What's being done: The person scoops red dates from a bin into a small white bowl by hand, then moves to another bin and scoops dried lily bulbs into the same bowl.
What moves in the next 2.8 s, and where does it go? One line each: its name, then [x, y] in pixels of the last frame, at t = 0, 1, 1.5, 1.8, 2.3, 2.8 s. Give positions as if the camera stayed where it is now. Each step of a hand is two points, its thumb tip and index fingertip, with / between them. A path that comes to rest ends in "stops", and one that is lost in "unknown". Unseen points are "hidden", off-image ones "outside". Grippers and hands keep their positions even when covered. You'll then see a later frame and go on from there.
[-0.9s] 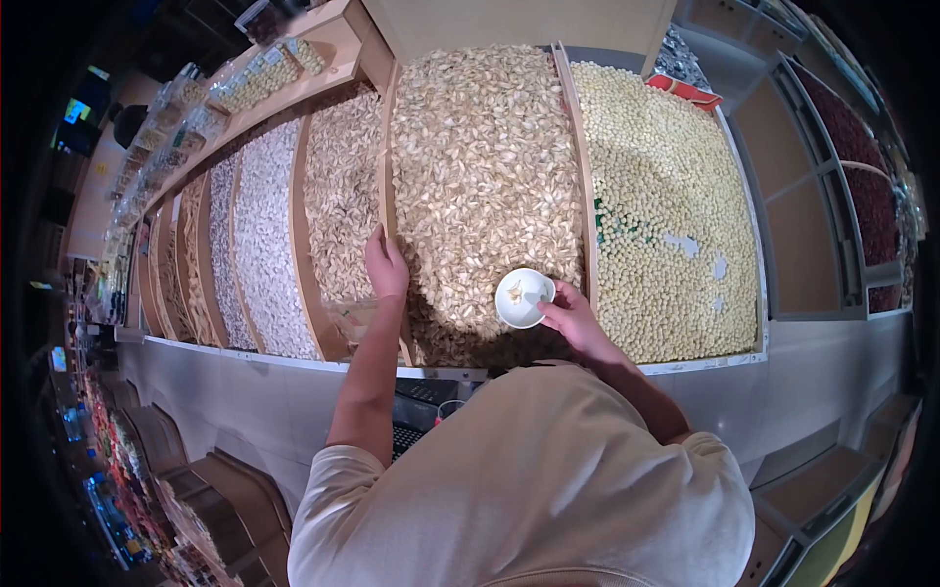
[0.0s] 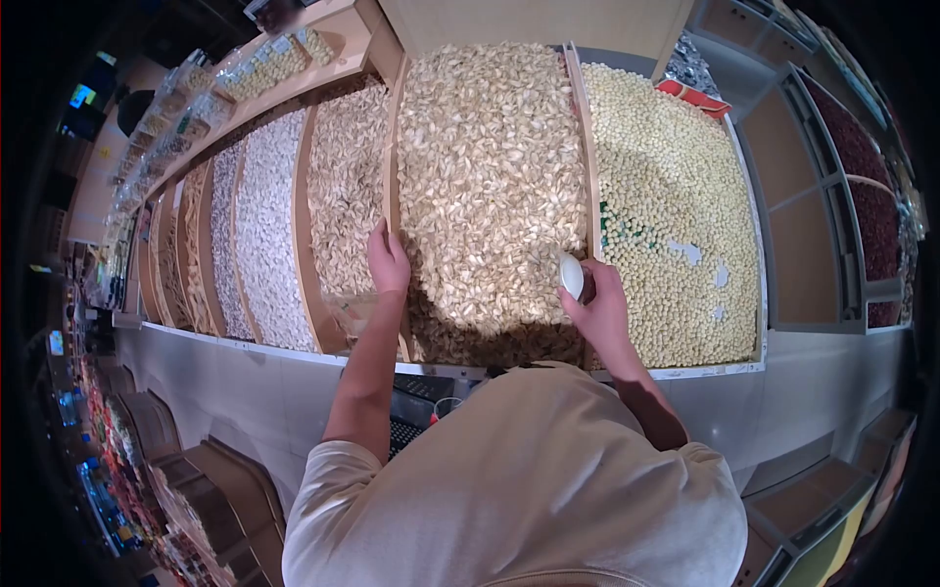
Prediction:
small white bowl: [573, 276] [544, 282] [553, 280] [546, 287] [547, 275] [547, 276]
right hand: [565, 294]/[582, 268] [553, 294]/[563, 277] [552, 294]/[563, 273] [561, 299]/[564, 278] [553, 297]/[562, 270] [559, 295]/[569, 269]

